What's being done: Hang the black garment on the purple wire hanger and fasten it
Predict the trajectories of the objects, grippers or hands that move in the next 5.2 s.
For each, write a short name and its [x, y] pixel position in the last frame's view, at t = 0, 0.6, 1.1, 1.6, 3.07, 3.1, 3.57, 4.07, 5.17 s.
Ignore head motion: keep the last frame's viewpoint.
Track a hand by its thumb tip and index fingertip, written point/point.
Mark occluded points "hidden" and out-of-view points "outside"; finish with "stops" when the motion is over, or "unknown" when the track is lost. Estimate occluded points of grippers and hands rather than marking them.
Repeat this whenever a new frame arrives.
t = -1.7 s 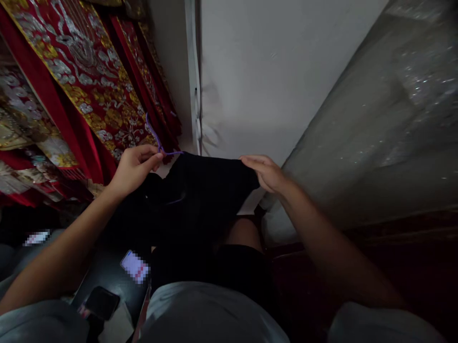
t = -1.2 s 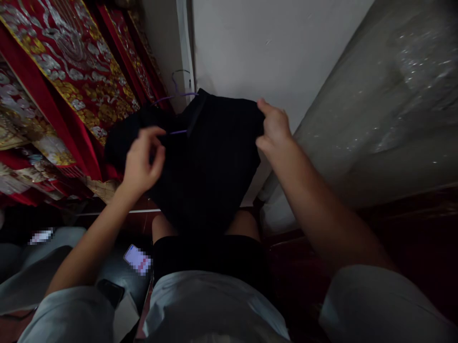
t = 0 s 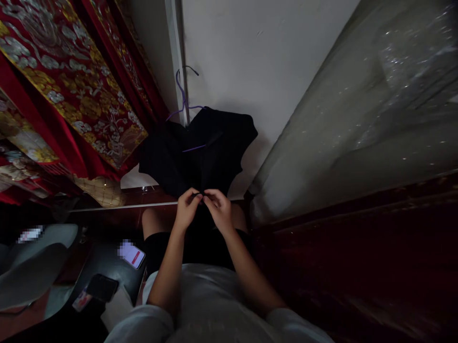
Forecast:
black garment: [199, 157] [199, 158] [195, 160] [200, 159] [194, 167] [194, 168] [189, 165] [188, 169] [198, 194]
left hand: [202, 195]/[201, 198] [204, 199]/[203, 197] [195, 199]/[197, 199] [183, 138]/[179, 141] [189, 133]/[191, 133] [189, 132]/[191, 134] [171, 114]/[174, 119] unknown
right hand: [203, 198]/[204, 194] [203, 202]/[204, 201] [196, 204]/[199, 205] [195, 202]/[201, 205] [191, 129]/[194, 132] [190, 128]/[194, 133] [188, 135]/[191, 146] [196, 164]/[199, 171] [195, 173]/[187, 165]

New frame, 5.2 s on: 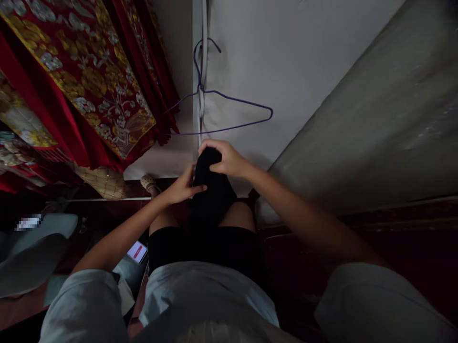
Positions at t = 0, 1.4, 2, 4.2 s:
black garment: [212, 191] [214, 169] [209, 174] [215, 148]
purple wire hanger: [202, 99] [218, 92] [216, 93] [200, 87]
left hand: [207, 189]/[204, 167] [165, 153]/[170, 155] [153, 150]/[160, 154] [170, 102]/[168, 107]
right hand: [211, 167]/[201, 157] [245, 127]/[243, 125] [239, 134]/[239, 133] [309, 88]/[257, 99]

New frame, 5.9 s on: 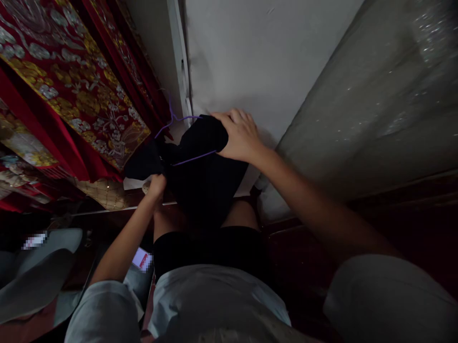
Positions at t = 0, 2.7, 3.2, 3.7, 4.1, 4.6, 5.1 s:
black garment: [200, 173] [198, 157] [208, 152] [205, 157] [206, 169] [193, 155] [203, 198]
purple wire hanger: [175, 124] [197, 107] stops
left hand: [172, 167]/[168, 166] [187, 195]/[184, 194] [211, 199]/[211, 196] [218, 193]/[221, 194] [206, 125]/[207, 126] unknown
right hand: [210, 144]/[212, 114] [221, 188]/[225, 198] [210, 197]/[215, 206] [211, 90]/[210, 116] [201, 124]/[203, 137] [202, 166]/[203, 174] [209, 190]/[210, 185]

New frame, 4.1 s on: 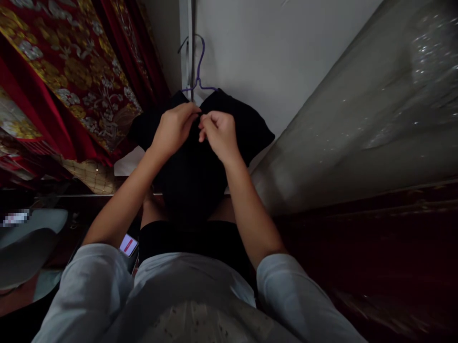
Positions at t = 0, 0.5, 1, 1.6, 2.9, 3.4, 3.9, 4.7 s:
black garment: [197, 160] [186, 144] [191, 189] [202, 181] [192, 165] [205, 153] [206, 153] [161, 199]
purple wire hanger: [198, 90] [198, 90] [198, 90] [198, 90] [202, 89] [190, 87] [197, 85] [153, 105]
right hand: [197, 113]/[198, 127] [194, 156]/[194, 165] [198, 181]/[200, 177] [198, 144]/[197, 141] [219, 133]/[225, 143] unknown

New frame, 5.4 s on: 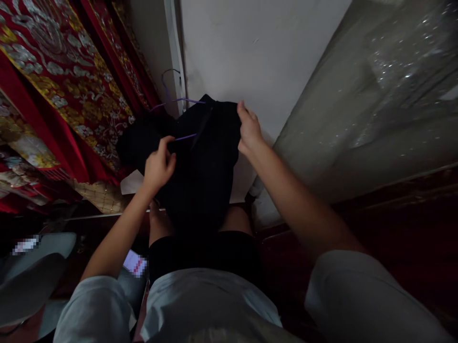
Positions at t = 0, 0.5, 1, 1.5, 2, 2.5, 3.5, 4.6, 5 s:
black garment: [195, 167] [192, 159] [197, 168] [196, 161] [200, 162] [198, 161] [195, 166] [199, 184] [186, 213]
purple wire hanger: [174, 105] [175, 99] [184, 118] stops
left hand: [171, 154]/[171, 138] [184, 169]/[183, 158] [194, 191]/[188, 197] [194, 199]/[185, 186] [202, 205]/[201, 208] [207, 207]/[208, 208] [192, 139]/[191, 143] [164, 187]/[169, 188] [177, 188]/[180, 188]
right hand: [227, 97]/[218, 107] [244, 85]/[222, 102] [250, 138]/[249, 137] [195, 202]/[196, 196] [209, 198]/[208, 199] [204, 122]/[205, 129] [193, 143]/[199, 148] [204, 193]/[206, 196] [186, 197]/[178, 197]

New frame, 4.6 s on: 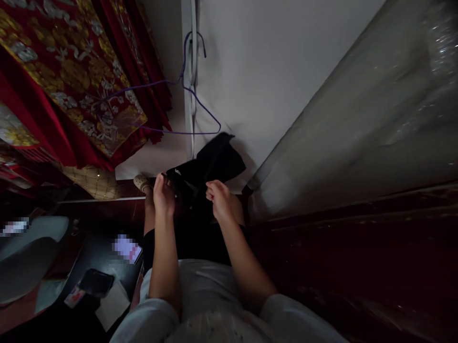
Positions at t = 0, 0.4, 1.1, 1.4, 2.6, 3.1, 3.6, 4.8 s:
black garment: [202, 173] [186, 206] [203, 174] [208, 168] [206, 155] [203, 149] [200, 132] [194, 153]
purple wire hanger: [177, 93] [177, 93] [177, 93] [206, 91] [186, 83] [185, 81] [166, 71] [223, 81]
left hand: [162, 175]/[168, 177] [179, 177]/[181, 178] [175, 197]/[175, 201] [146, 169]/[155, 167] [169, 83]/[167, 87] [159, 94]/[153, 107] [145, 101]/[147, 95] [142, 154]/[162, 160]
right hand: [206, 184]/[208, 188] [188, 188]/[179, 187] [207, 120]/[206, 124] [232, 125]/[244, 130] unknown

